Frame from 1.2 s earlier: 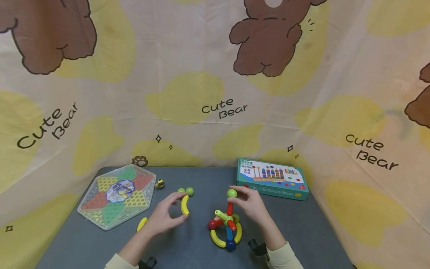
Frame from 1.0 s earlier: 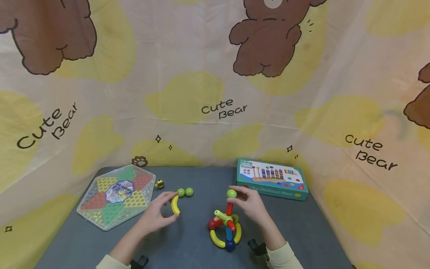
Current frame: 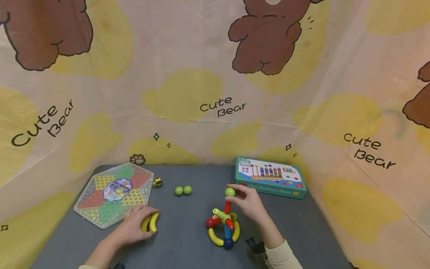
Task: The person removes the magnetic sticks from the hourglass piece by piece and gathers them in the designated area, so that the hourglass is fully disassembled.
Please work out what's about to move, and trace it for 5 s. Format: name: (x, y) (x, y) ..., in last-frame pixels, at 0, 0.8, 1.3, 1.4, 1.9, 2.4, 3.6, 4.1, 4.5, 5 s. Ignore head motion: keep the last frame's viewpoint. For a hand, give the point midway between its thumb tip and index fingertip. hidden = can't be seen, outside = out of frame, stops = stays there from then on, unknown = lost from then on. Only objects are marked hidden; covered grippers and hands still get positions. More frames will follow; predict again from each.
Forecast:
green magnetic ball: (230, 193) (230, 193) (227, 193) (227, 194) (225, 193) (217, 195) (218, 192) (216, 192) stops
left hand: (154, 222) (160, 218) (198, 211) (206, 216) (211, 232) (213, 233) (214, 231) (216, 227) (204, 209) (215, 197)

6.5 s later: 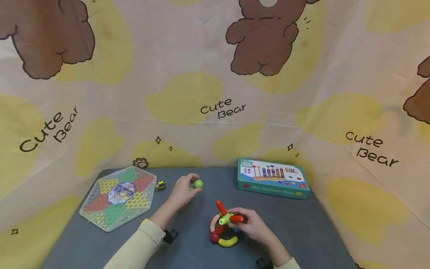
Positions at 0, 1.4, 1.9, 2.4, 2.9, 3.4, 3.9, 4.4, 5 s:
magnetic hourglass structure: (226, 230) (225, 230) (225, 229) (223, 229) (222, 231) (218, 231) (216, 233) stops
red magnetic stick: (236, 219) (236, 218) (235, 217) (231, 216) (233, 211) (244, 206) (254, 205) (255, 212) (253, 213)
light green magnetic stick: (224, 220) (222, 220) (221, 220) (219, 220) (219, 222) (214, 221) (210, 219) (208, 216) (207, 215)
green magnetic ball: (228, 217) (227, 217) (225, 218) (222, 217) (222, 219) (220, 221) (217, 223) stops
left hand: (199, 184) (203, 190) (209, 226) (213, 238) (212, 239) (209, 236) (206, 229) (202, 226) (201, 224)
right hand: (225, 219) (224, 218) (223, 218) (223, 218) (224, 214) (239, 207) (252, 205) (254, 212) (253, 212)

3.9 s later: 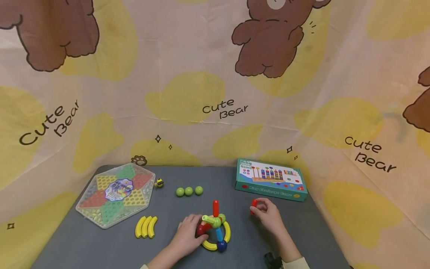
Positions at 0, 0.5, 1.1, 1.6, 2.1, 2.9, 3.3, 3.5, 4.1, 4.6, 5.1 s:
red magnetic stick: (253, 205) (254, 213) stops
red magnetic stick: (216, 208) (216, 208) (218, 210) (219, 211) (220, 211) (222, 210) (221, 211) (221, 211) (224, 209) (232, 204) (246, 202)
light green magnetic stick: (208, 219) (206, 216) (205, 214) (206, 214) (207, 212) (209, 212) (208, 213) (208, 213) (209, 212) stops
right hand: (251, 205) (253, 213) (252, 212) (246, 203) (233, 206) (216, 209) (212, 213) (213, 213) (216, 208) (225, 203) (242, 201)

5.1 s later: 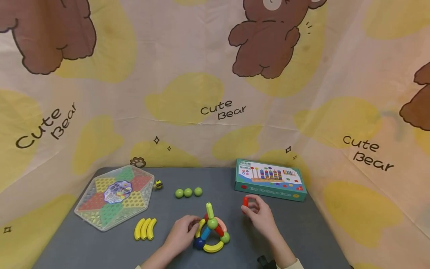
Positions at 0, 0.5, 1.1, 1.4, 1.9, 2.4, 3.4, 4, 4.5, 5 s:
red magnetic stick: (245, 203) (255, 205) (258, 211) (257, 213) (255, 214) (255, 216) (254, 216) hidden hidden (255, 215)
light green magnetic stick: (210, 210) (210, 210) (212, 209) (212, 209) (213, 208) (213, 209) (214, 209) (218, 213) stops
left hand: (199, 224) (204, 237) (203, 234) (204, 233) (204, 232) (202, 231) stops
right hand: (241, 202) (252, 204) (256, 210) (255, 211) (255, 210) (252, 208) (253, 205) (238, 198) (222, 204) (214, 215)

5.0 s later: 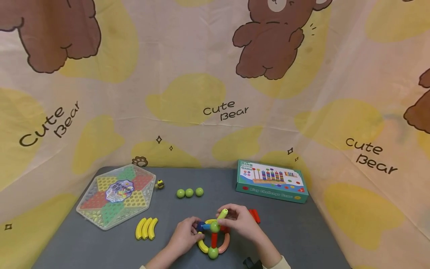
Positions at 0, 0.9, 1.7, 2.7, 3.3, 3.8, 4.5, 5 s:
light green magnetic stick: (222, 214) (232, 205) (256, 209) (260, 214) stops
left hand: (201, 231) (200, 226) (203, 232) (203, 232) (215, 223) (217, 234) stops
right hand: (215, 216) (225, 206) (251, 206) (260, 213) (244, 213) (224, 236) stops

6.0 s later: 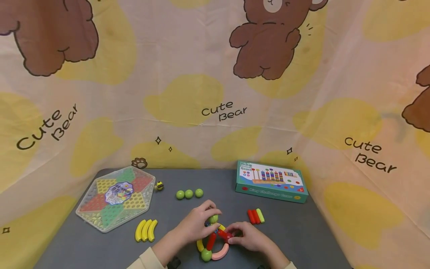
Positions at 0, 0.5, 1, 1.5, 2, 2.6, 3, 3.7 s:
green magnetic ball: (214, 218) (215, 206) (210, 191) stops
left hand: (219, 222) (216, 208) (209, 192) (206, 191) (207, 190) (207, 196) (198, 217) (203, 232)

